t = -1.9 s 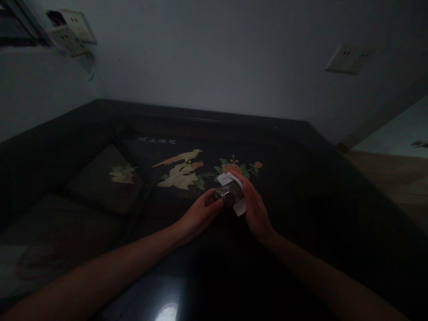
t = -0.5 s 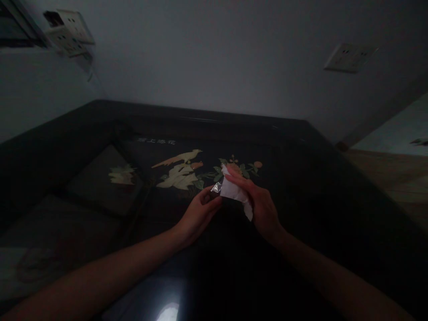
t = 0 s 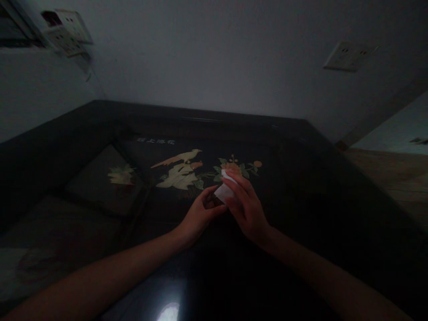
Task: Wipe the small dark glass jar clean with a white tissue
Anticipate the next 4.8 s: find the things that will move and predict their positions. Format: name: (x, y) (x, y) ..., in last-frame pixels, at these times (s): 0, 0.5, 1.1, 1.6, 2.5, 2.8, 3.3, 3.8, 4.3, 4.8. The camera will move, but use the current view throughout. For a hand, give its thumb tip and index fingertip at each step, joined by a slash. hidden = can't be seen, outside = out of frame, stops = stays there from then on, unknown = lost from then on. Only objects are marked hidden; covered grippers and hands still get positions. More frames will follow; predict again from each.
small dark glass jar: (218, 199) (228, 199) (221, 202) (222, 202) (227, 201) (217, 203) (227, 200) (219, 204) (224, 201) (220, 204)
white tissue: (226, 189) (232, 181) (230, 192) (230, 187) (232, 183) (224, 192) (235, 185) (225, 192) (234, 189) (227, 192)
left hand: (228, 207)/(223, 188) (232, 217)/(226, 191) (229, 212)/(225, 191) (230, 215)/(226, 192) (232, 218)/(225, 194) (230, 214)/(225, 195) (231, 218)/(225, 195) stops
right hand: (229, 197)/(220, 179) (244, 179)/(230, 181) (234, 194)/(223, 179) (235, 194)/(221, 185) (244, 181)/(225, 179) (230, 203)/(214, 188) (244, 183)/(225, 180) (232, 202)/(216, 188) (240, 187)/(224, 181) (234, 200)/(218, 189)

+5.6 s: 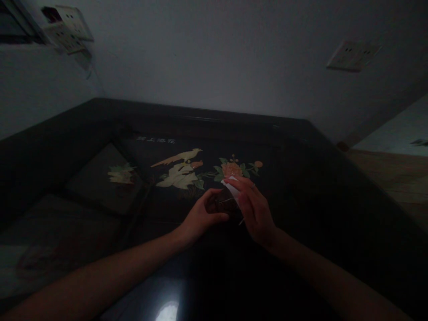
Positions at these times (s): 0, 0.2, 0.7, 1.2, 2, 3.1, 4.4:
small dark glass jar: (224, 203) (216, 204) (228, 200) (216, 204) (222, 205) (230, 203) (229, 213)
white tissue: (233, 189) (223, 197) (237, 185) (225, 197) (230, 193) (237, 185) (241, 214)
left hand: (231, 218)/(226, 194) (231, 214)/(226, 192) (230, 217)/(226, 194) (231, 217)/(226, 192) (232, 220)/(227, 194) (232, 218)/(227, 193) (221, 202)/(235, 205)
right hand: (239, 194)/(223, 182) (229, 205)/(214, 188) (244, 180)/(227, 178) (230, 205)/(217, 187) (237, 198)/(221, 187) (242, 180)/(226, 181) (249, 226)/(240, 198)

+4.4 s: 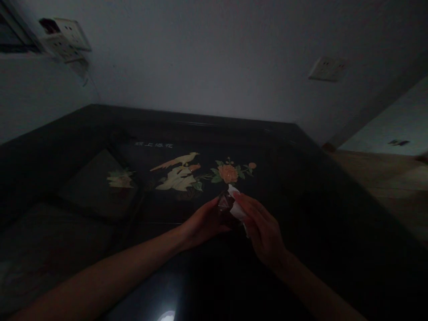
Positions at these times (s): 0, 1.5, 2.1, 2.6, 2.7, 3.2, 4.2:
small dark glass jar: (227, 209) (223, 198) (225, 203) (224, 197) (229, 195) (226, 205) (228, 207)
white tissue: (237, 208) (232, 210) (239, 203) (232, 214) (230, 214) (239, 202) (238, 202)
left hand: (220, 199)/(232, 202) (219, 196)/(227, 194) (217, 197)/(230, 192) (217, 193)/(231, 197) (222, 197)/(232, 199) (218, 195)/(230, 195) (222, 200)/(231, 195)
right hand: (245, 218)/(236, 194) (242, 230)/(228, 208) (245, 215)/(237, 196) (243, 235)/(227, 213) (241, 236)/(225, 212) (244, 216)/(238, 196) (243, 216)/(236, 195)

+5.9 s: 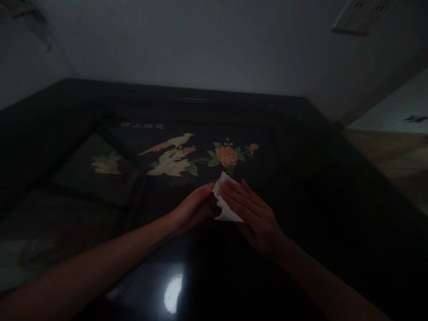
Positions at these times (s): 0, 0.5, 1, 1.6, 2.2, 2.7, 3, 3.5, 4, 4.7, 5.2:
small dark glass jar: (216, 198) (216, 189) (222, 199) (219, 204) (217, 201) (218, 199) (220, 191) (218, 197) (216, 185) (215, 188) (221, 199)
white tissue: (227, 199) (230, 197) (232, 192) (228, 198) (227, 199) (228, 197) (231, 189) (228, 195) (231, 201) (236, 194) (229, 192)
left hand: (215, 185)/(228, 186) (207, 176)/(224, 180) (219, 191)/(230, 184) (220, 190)/(228, 185) (216, 183)/(225, 185) (214, 182)/(228, 185) (209, 178)/(224, 181) (216, 183)/(227, 184) (204, 173)/(224, 179) (202, 173)/(221, 178) (214, 182)/(229, 184)
right hand: (235, 221)/(220, 194) (238, 214)/(226, 192) (237, 213)/(230, 187) (234, 221)/(225, 194) (233, 222)/(221, 194) (235, 217)/(225, 192) (237, 207)/(228, 184) (234, 216)/(224, 190) (240, 220)/(227, 199) (242, 212)/(228, 195) (234, 213)/(226, 188)

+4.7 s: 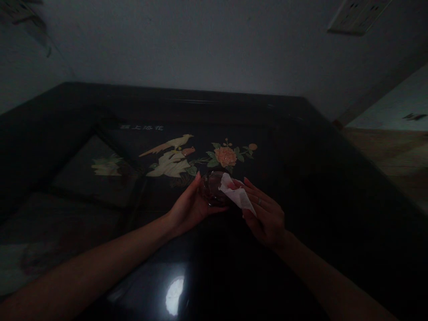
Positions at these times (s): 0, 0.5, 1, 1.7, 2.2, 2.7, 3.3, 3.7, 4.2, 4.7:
small dark glass jar: (216, 188) (222, 199) (214, 189) (218, 193) (219, 187) (217, 204) (224, 188) (223, 194) (224, 194) (227, 192)
white tissue: (237, 193) (230, 192) (235, 199) (238, 192) (228, 206) (227, 204) (229, 213) (260, 180) (257, 181) (251, 186)
left hand: (203, 173)/(222, 178) (215, 182)/(230, 184) (203, 174)/(223, 179) (206, 176)/(225, 182) (207, 175)/(228, 183) (209, 180)/(230, 188) (212, 182)/(232, 193) (210, 178)/(230, 184) (212, 180)/(229, 183) (214, 186)/(224, 177)
right hand: (243, 212)/(229, 195) (235, 213)/(227, 188) (243, 215)/(229, 199) (244, 206)/(230, 192) (238, 227)/(227, 203) (236, 227)/(225, 201) (245, 236)/(226, 214) (273, 175)/(268, 175) (267, 175)/(260, 174) (263, 176)/(261, 164)

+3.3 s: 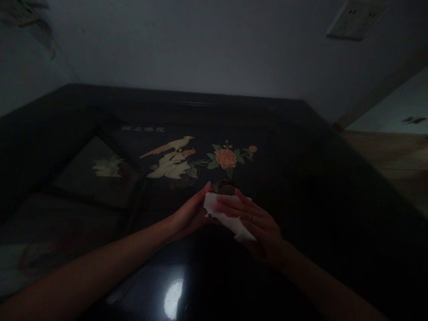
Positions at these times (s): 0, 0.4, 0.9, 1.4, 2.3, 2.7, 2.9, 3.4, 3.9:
small dark glass jar: (223, 190) (223, 196) (223, 195) (226, 193) (262, 174) (274, 153) (270, 154) (262, 157) (263, 158)
white tissue: (228, 215) (259, 182) (256, 183) (250, 188) (275, 202) (269, 202) stops
left hand: (211, 184)/(231, 194) (209, 180)/(229, 186) (211, 182)/(228, 185) (213, 188)/(223, 179) (273, 190)/(268, 151) (287, 170)/(271, 133) (280, 169)/(271, 135) (270, 170)/(262, 142) (270, 171)/(265, 143)
right hand: (243, 237)/(224, 215) (272, 177)/(266, 178) (266, 177)/(259, 177) (262, 178)/(260, 166) (278, 195)/(279, 175) (288, 200)/(275, 183) (287, 200)/(274, 188) (288, 199)/(276, 189) (274, 206)/(268, 184)

